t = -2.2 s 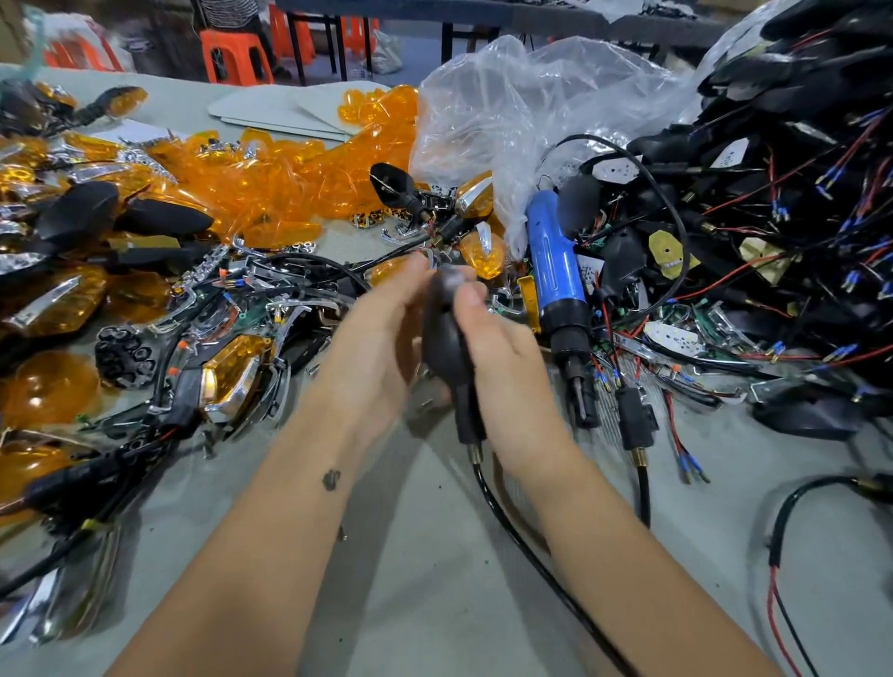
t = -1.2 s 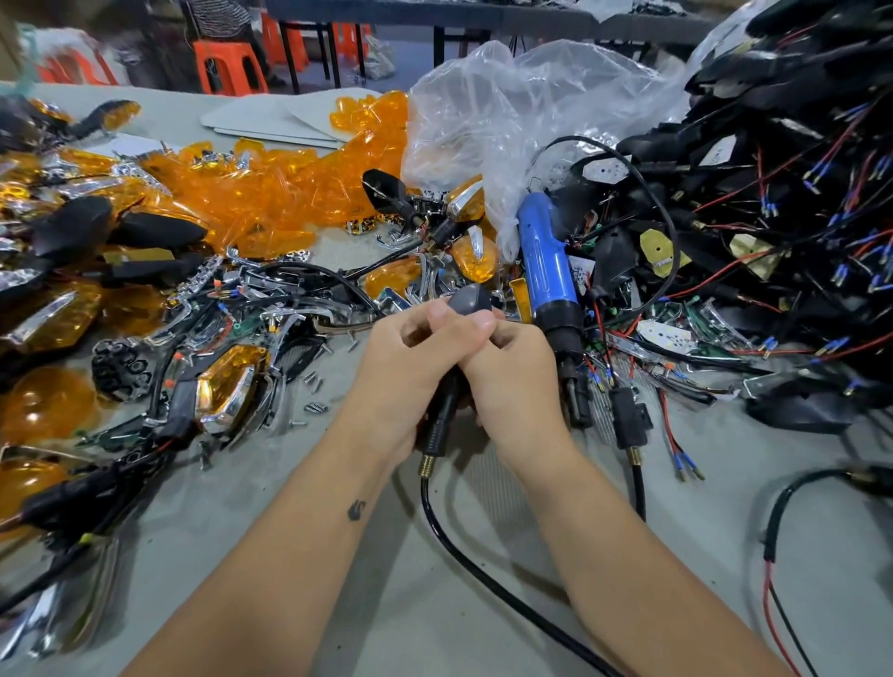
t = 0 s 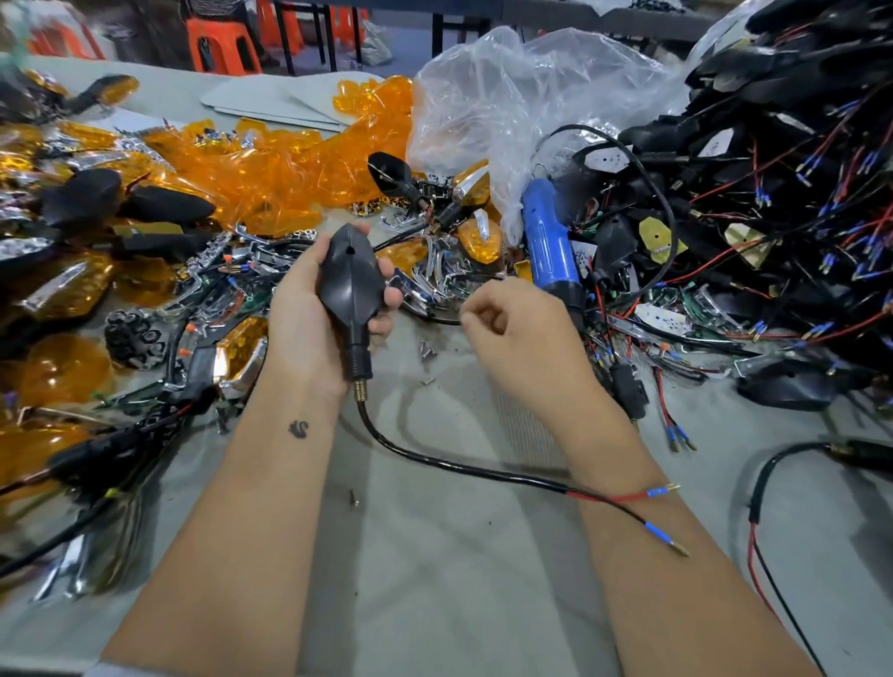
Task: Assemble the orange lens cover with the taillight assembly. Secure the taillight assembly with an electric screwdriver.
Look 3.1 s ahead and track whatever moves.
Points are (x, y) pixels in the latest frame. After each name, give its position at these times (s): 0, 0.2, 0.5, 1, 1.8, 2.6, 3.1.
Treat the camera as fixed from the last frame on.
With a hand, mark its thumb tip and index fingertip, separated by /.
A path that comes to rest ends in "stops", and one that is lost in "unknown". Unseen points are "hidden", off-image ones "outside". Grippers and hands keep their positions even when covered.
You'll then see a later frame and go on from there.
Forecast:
black taillight with orange lens and cable: (350, 279) (354, 284) (373, 289) (420, 299) (444, 297) (444, 300) (437, 304)
small metal screw: (428, 381) (428, 381) (433, 353) (462, 276) (469, 274) (465, 276) (460, 274)
left hand: (335, 233)/(376, 236) (341, 238)/(377, 238) (369, 241)/(410, 240) (404, 270)/(447, 255) (436, 271)/(458, 264) (429, 270)/(460, 266) (430, 273)/(472, 282)
right hand: (467, 311)/(456, 315) (432, 357)/(419, 346) (427, 342)/(438, 340) (471, 281)/(467, 268) (470, 282)/(472, 264) (469, 285)/(464, 268) (474, 280)/(468, 266)

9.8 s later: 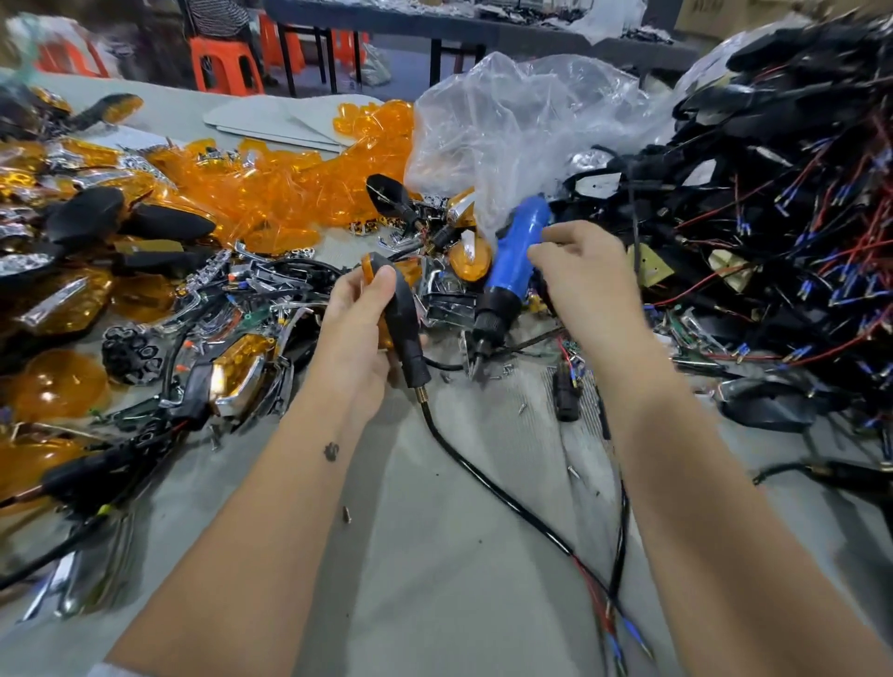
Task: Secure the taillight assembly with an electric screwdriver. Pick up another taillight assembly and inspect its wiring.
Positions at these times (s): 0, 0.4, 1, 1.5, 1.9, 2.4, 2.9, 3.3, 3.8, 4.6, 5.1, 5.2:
black taillight with orange lens and cable: (393, 300) (401, 303) (343, 207) (69, 146) (82, 203) (98, 266) stops
blue electric screwdriver: (513, 265) (514, 280) (514, 280) (514, 280) (514, 280) (514, 280) (514, 280) (514, 280) (517, 279) (512, 277) (535, 276) (535, 276)
orange-lens taillight with chrome trim: (240, 373) (240, 373) (240, 373) (240, 373) (240, 373) (187, 300) (168, 310) (152, 319) stops
black wired housing with white LED board: hidden hidden hidden hidden hidden hidden hidden hidden hidden (583, 272) (481, 237) (427, 233)
left hand: (391, 270)/(391, 275) (373, 262)/(400, 267) (348, 243)/(399, 238) (72, 176)/(92, 183) (132, 248)/(131, 254) (183, 329)/(182, 278) (240, 264)/(237, 245) (392, 307)/(405, 282) (532, 370)/(574, 344) (480, 357)/(516, 327) (455, 260)/(486, 264) (412, 245)/(444, 249)
right hand: (530, 246)/(528, 232) (380, 347)/(407, 334) (350, 233)/(363, 214) (250, 315)/(232, 316) (339, 344)/(315, 352) (387, 366)/(375, 372) (372, 369)/(366, 378) (457, 327)/(446, 328) (647, 327)/(650, 316) (617, 306)/(610, 321) (523, 282)/(513, 291) (457, 302)/(444, 317)

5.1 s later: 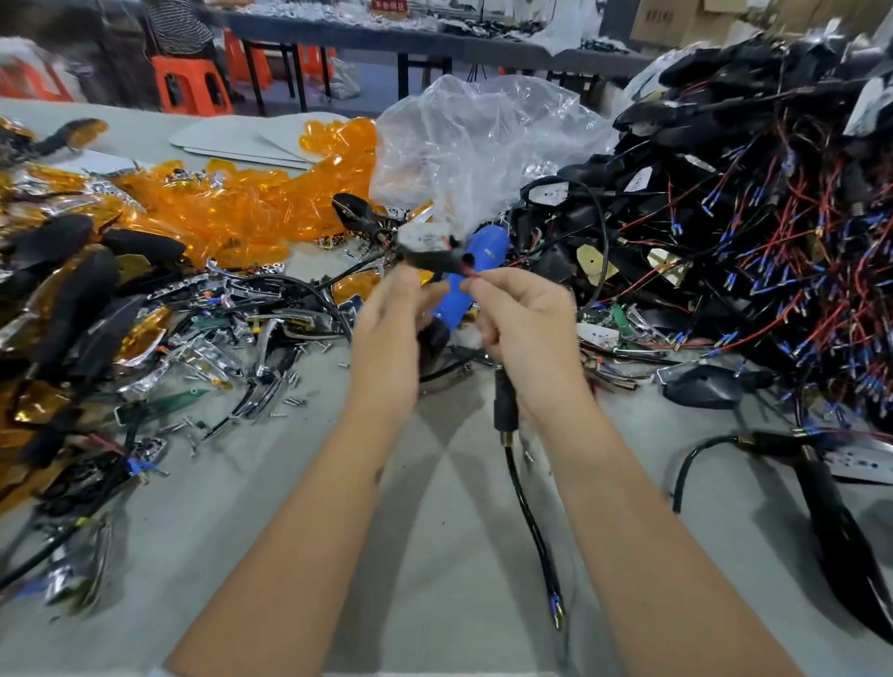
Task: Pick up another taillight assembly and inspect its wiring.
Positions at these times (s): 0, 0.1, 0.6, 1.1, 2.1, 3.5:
blue electric screwdriver: (460, 290) (460, 290) (449, 277) (482, 262) (482, 277) (482, 277)
black wired housing with white LED board: (430, 247) (381, 246) (320, 279) (371, 295) (416, 321) (246, 276)
left hand: (408, 269)/(440, 271) (369, 257)/(399, 259) (333, 304)/(327, 281) (371, 318)/(378, 301) (406, 325)/(417, 303) (249, 271)/(275, 272)
right hand: (471, 286)/(461, 294) (413, 306)/(400, 321) (382, 343)/(390, 351) (467, 306)/(476, 324) (436, 301)/(444, 301) (333, 369)/(312, 316)

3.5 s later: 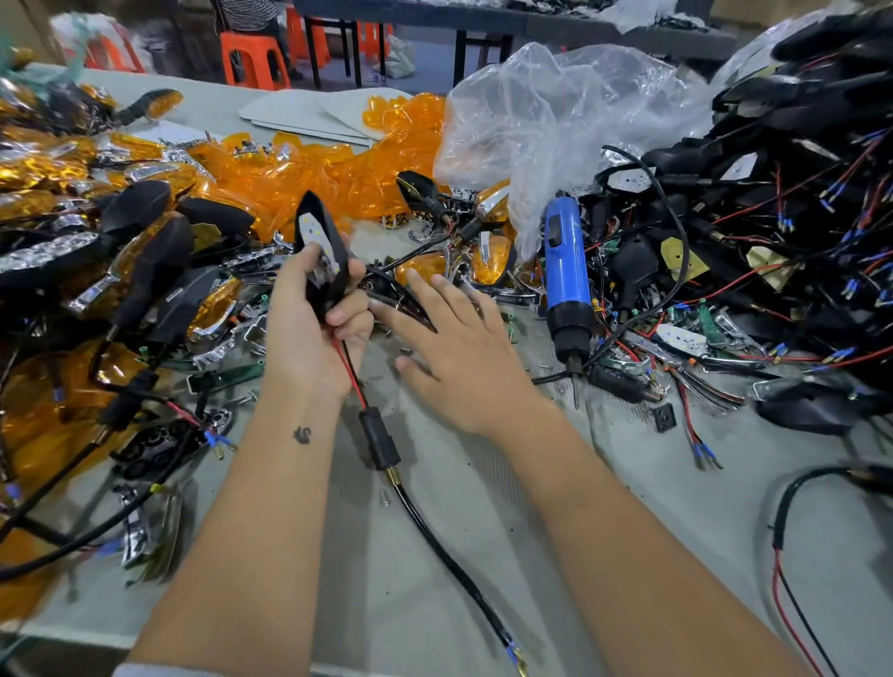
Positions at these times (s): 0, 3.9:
black wired housing with white LED board: (320, 251) (340, 252)
left hand: (321, 246)/(348, 249) (334, 261)/(347, 261)
right hand: (397, 354)/(378, 297) (343, 212)/(327, 210)

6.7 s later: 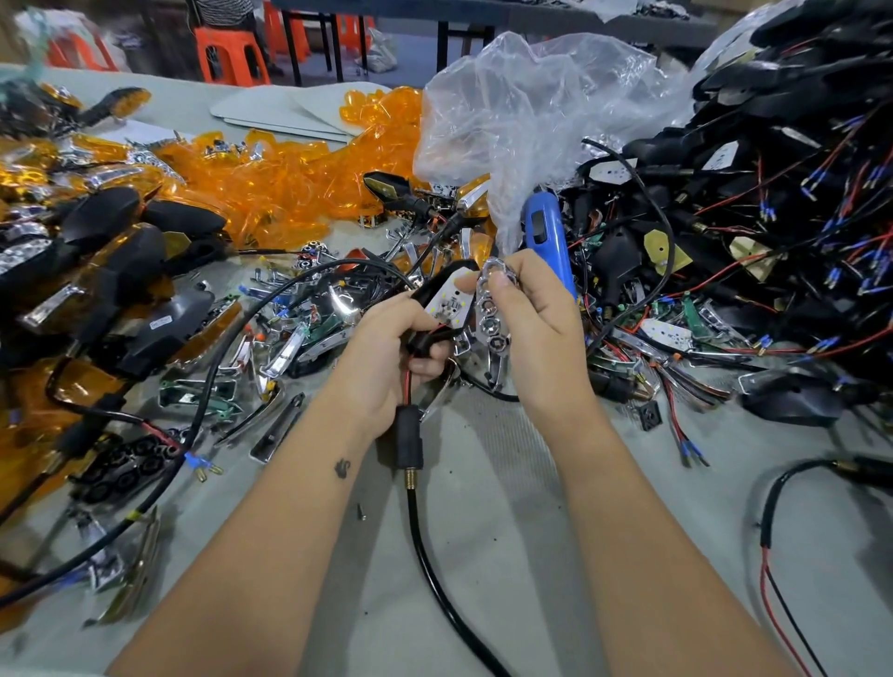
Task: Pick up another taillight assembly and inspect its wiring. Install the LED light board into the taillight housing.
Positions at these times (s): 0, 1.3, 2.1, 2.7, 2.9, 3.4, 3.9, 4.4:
black wired housing with white LED board: (446, 300) (449, 317) (454, 310) (457, 312) (455, 310) (457, 314) (459, 322) (459, 321)
chrome multi-hole LED reflector: (491, 310) (470, 303) (467, 303) (467, 308) (468, 305) (468, 308) (470, 318) (469, 317)
left hand: (435, 328)/(425, 314) (423, 273)/(472, 285) (449, 297)/(474, 266) (444, 297)/(470, 267) (449, 289)/(468, 269) (453, 287)/(467, 272) (465, 296)/(483, 296) (467, 294)/(483, 300)
right hand: (494, 276)/(484, 296) (490, 272)/(496, 262) (469, 283)/(471, 255) (474, 293)/(478, 272) (471, 294)/(505, 265) (469, 283)/(477, 271) (475, 281)/(466, 276) (473, 280)/(475, 277)

